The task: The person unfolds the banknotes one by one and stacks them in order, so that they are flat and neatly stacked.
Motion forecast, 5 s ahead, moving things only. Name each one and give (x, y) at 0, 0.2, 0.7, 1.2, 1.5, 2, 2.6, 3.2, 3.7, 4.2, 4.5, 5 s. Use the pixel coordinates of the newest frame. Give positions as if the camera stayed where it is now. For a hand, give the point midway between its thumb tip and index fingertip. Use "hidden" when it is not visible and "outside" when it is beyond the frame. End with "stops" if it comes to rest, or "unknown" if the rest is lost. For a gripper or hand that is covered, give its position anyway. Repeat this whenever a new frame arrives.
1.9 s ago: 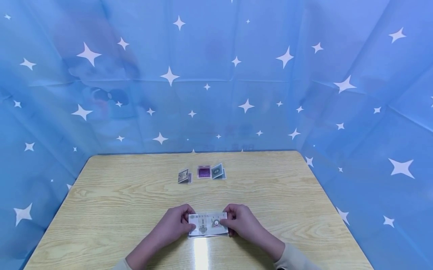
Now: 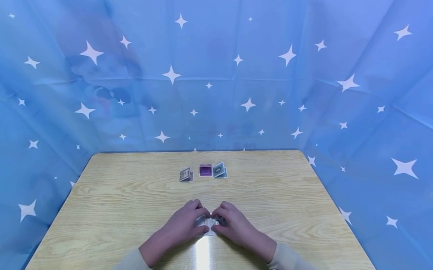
left hand: (215, 224) (215, 224) (212, 223) (209, 221) (209, 222) (207, 223) (205, 221) (206, 215) (204, 190) (206, 171) stops
right hand: (217, 224) (216, 223) (220, 222) (221, 222) (221, 222) (221, 222) (223, 221) (224, 214) (224, 187) (219, 169) stops

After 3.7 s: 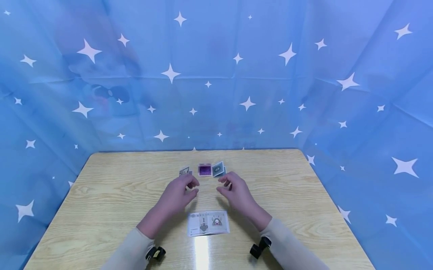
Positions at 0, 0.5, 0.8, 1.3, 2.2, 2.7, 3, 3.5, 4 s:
left hand: (203, 190) (206, 170) (207, 167) (207, 168) (208, 166) (208, 169) (209, 172) (208, 175) (206, 177)
right hand: (223, 186) (219, 168) (217, 166) (216, 167) (216, 164) (217, 165) (218, 165) (220, 164) (224, 166)

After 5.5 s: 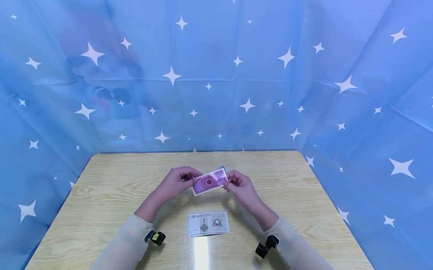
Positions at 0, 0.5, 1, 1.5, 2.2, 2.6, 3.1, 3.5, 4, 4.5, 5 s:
purple banknote: (210, 181) (210, 186) (210, 185) (208, 186) (207, 192) (207, 194) (208, 196) (208, 204) (208, 216) (209, 220) (209, 222)
left hand: (204, 180) (206, 181) (208, 180) (207, 182) (204, 189) (203, 192) (203, 195) (203, 204) (202, 215) (203, 220) (203, 222)
right hand: (229, 184) (226, 185) (225, 184) (224, 184) (223, 190) (224, 191) (225, 196) (226, 205) (226, 216) (226, 221) (227, 222)

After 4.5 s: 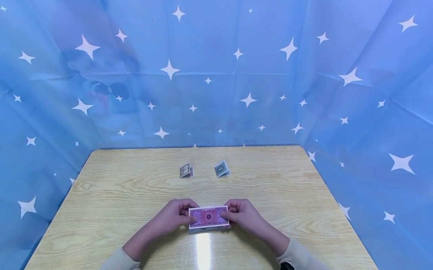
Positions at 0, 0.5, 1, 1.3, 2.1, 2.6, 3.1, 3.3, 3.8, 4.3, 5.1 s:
left hand: (204, 217) (203, 219) (202, 220) (202, 219) (204, 219) (210, 220) (213, 220) (213, 220) (209, 220) (203, 221) (201, 221)
right hand: (227, 217) (227, 218) (227, 220) (227, 219) (224, 216) (216, 220) (215, 219) (215, 218) (221, 218) (225, 217) (226, 217)

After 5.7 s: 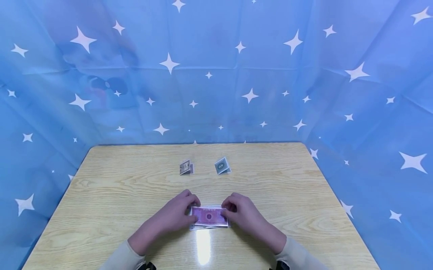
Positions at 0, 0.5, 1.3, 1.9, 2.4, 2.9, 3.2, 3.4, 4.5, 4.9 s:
gray-green banknote: (222, 166) (222, 166) (222, 165) (222, 166) (222, 166) (222, 164) (222, 163) (222, 163) (215, 169) (214, 176)
left hand: (204, 214) (212, 191) (224, 168) (225, 170) (225, 170) (225, 168) (225, 166) (226, 166) (222, 170) (220, 177)
right hand: (226, 211) (233, 188) (234, 168) (231, 167) (232, 167) (232, 165) (232, 164) (232, 163) (234, 170) (233, 177)

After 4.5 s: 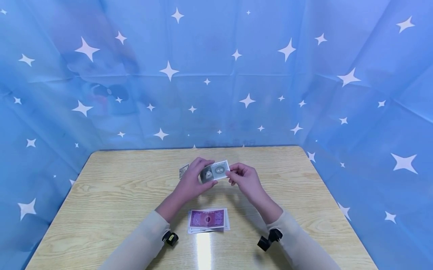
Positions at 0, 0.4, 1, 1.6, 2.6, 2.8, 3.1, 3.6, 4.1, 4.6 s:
gray-green banknote: (214, 172) (212, 179) (212, 184) (211, 186) (208, 204) (208, 210) (208, 215) (208, 217) stops
left hand: (221, 173) (219, 180) (215, 184) (208, 183) (204, 203) (204, 209) (204, 213) (205, 217) stops
right hand: (232, 173) (231, 179) (230, 184) (231, 184) (229, 207) (228, 212) (227, 213) (227, 214) (226, 214) (223, 216)

